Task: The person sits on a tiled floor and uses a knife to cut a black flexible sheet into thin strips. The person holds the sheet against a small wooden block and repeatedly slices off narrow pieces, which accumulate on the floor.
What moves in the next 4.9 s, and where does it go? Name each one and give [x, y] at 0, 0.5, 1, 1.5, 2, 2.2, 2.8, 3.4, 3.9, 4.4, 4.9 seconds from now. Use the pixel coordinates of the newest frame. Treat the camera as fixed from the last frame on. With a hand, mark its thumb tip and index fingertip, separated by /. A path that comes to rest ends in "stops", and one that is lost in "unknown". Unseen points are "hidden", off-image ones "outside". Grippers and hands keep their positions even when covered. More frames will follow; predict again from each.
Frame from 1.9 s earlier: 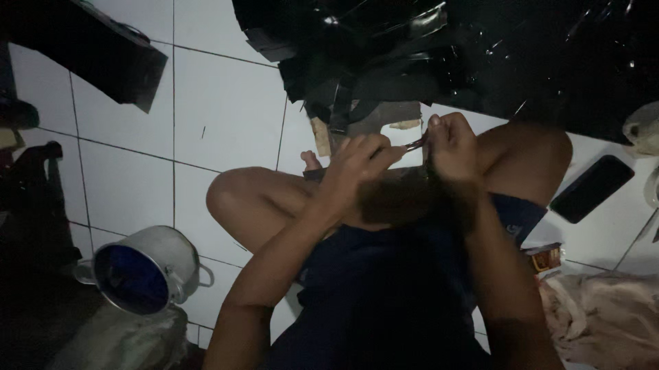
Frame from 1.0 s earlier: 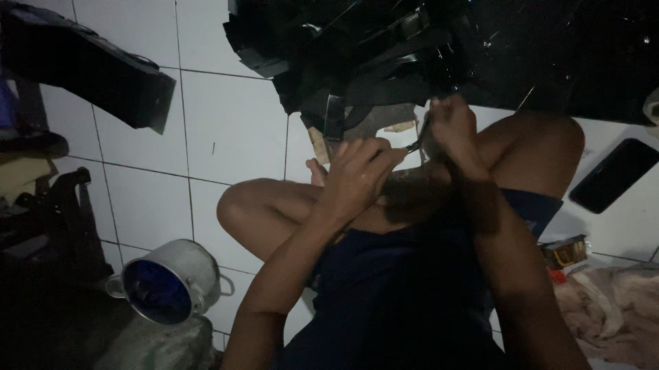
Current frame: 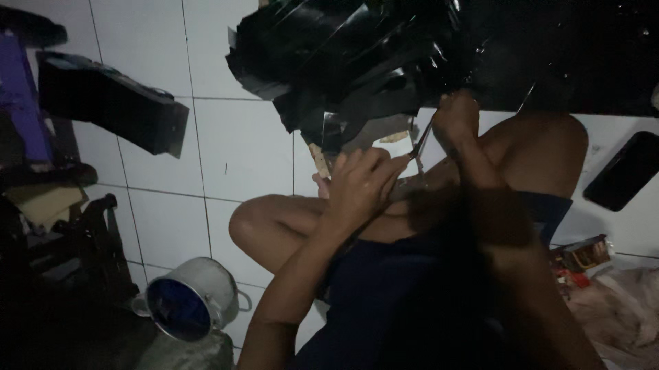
black flexible strip: [423, 138] [440, 121] outside hidden hidden hidden hidden hidden hidden hidden hidden
black flexible strip: hidden hidden hidden hidden hidden [330, 48] [368, 140] [359, 157] [379, 163] stops
left hand: [399, 169]/[406, 158] [403, 170]/[415, 149] [408, 168]/[414, 143] [409, 160]/[415, 142] [361, 116]/[361, 98] [331, 87]/[315, 55] [327, 160]/[338, 138] [384, 156]/[381, 136] [379, 165]/[378, 154] [375, 173]/[383, 163] [401, 167]/[411, 152]
right hand: [444, 96]/[447, 104] [481, 74]/[486, 78] outside [466, 55]/[468, 51] [382, 41]/[366, 13] [374, 55]/[346, 25] [405, 145]/[396, 130] [397, 148]/[391, 135] [413, 159]/[394, 147] [427, 166]/[396, 152] [422, 131]/[428, 133]

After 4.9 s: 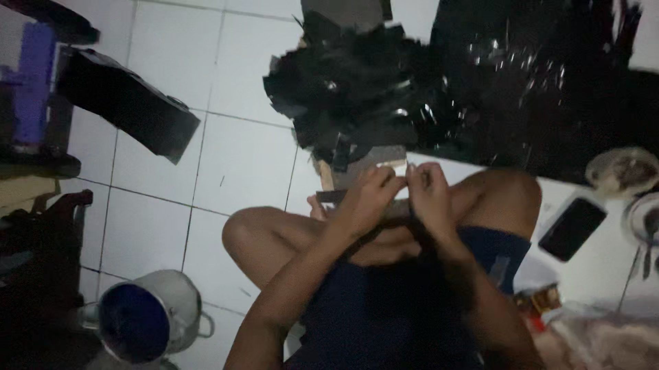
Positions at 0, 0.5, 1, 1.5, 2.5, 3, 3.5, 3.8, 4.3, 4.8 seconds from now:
black flexible strip: [373, 188] [403, 187] [409, 189] [412, 190] [417, 176] [435, 170] [423, 203] [359, 186] [351, 192] [340, 192]
left hand: [396, 194]/[405, 182] [391, 193]/[403, 186] [395, 194]/[406, 185] [397, 196]/[406, 188] [405, 192]/[411, 182] [404, 198]/[410, 186] [412, 172]/[430, 178] [371, 198]/[383, 174] [386, 197]/[387, 178] [384, 197]/[386, 185]
right hand: [411, 171]/[414, 174] [421, 168]/[417, 178] [428, 166]/[425, 178] [428, 163]/[425, 174] [431, 159]/[432, 161] [485, 146]/[487, 153] [405, 264]/[415, 257] [396, 230]/[395, 213] [392, 188]/[391, 176] [404, 194]/[398, 180]

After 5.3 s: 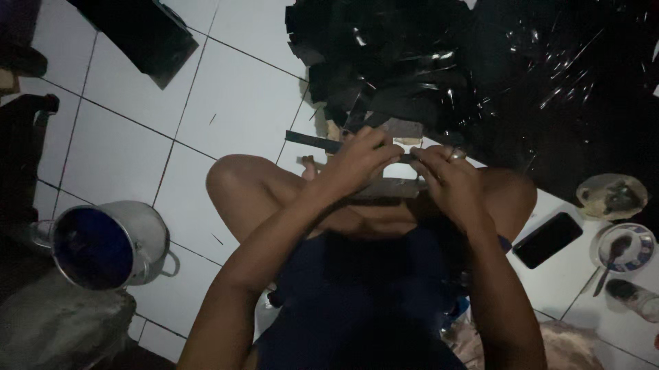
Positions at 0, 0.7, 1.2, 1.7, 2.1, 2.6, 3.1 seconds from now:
black flexible strip: [348, 149] [349, 152] [356, 165] [361, 170] [367, 170] [376, 171] [409, 171]
left hand: [396, 164]/[402, 152] [391, 170]/[405, 163] [404, 174]/[419, 162] [389, 174]/[408, 164] [397, 171]/[414, 163] [398, 174]/[412, 166] [391, 189]/[408, 171]
right hand: [418, 166]/[415, 151] [429, 190]/[415, 160] [429, 153]/[428, 158] [431, 151]/[426, 162] [433, 147]/[427, 159] [432, 146]/[427, 157] [434, 152]/[427, 163]

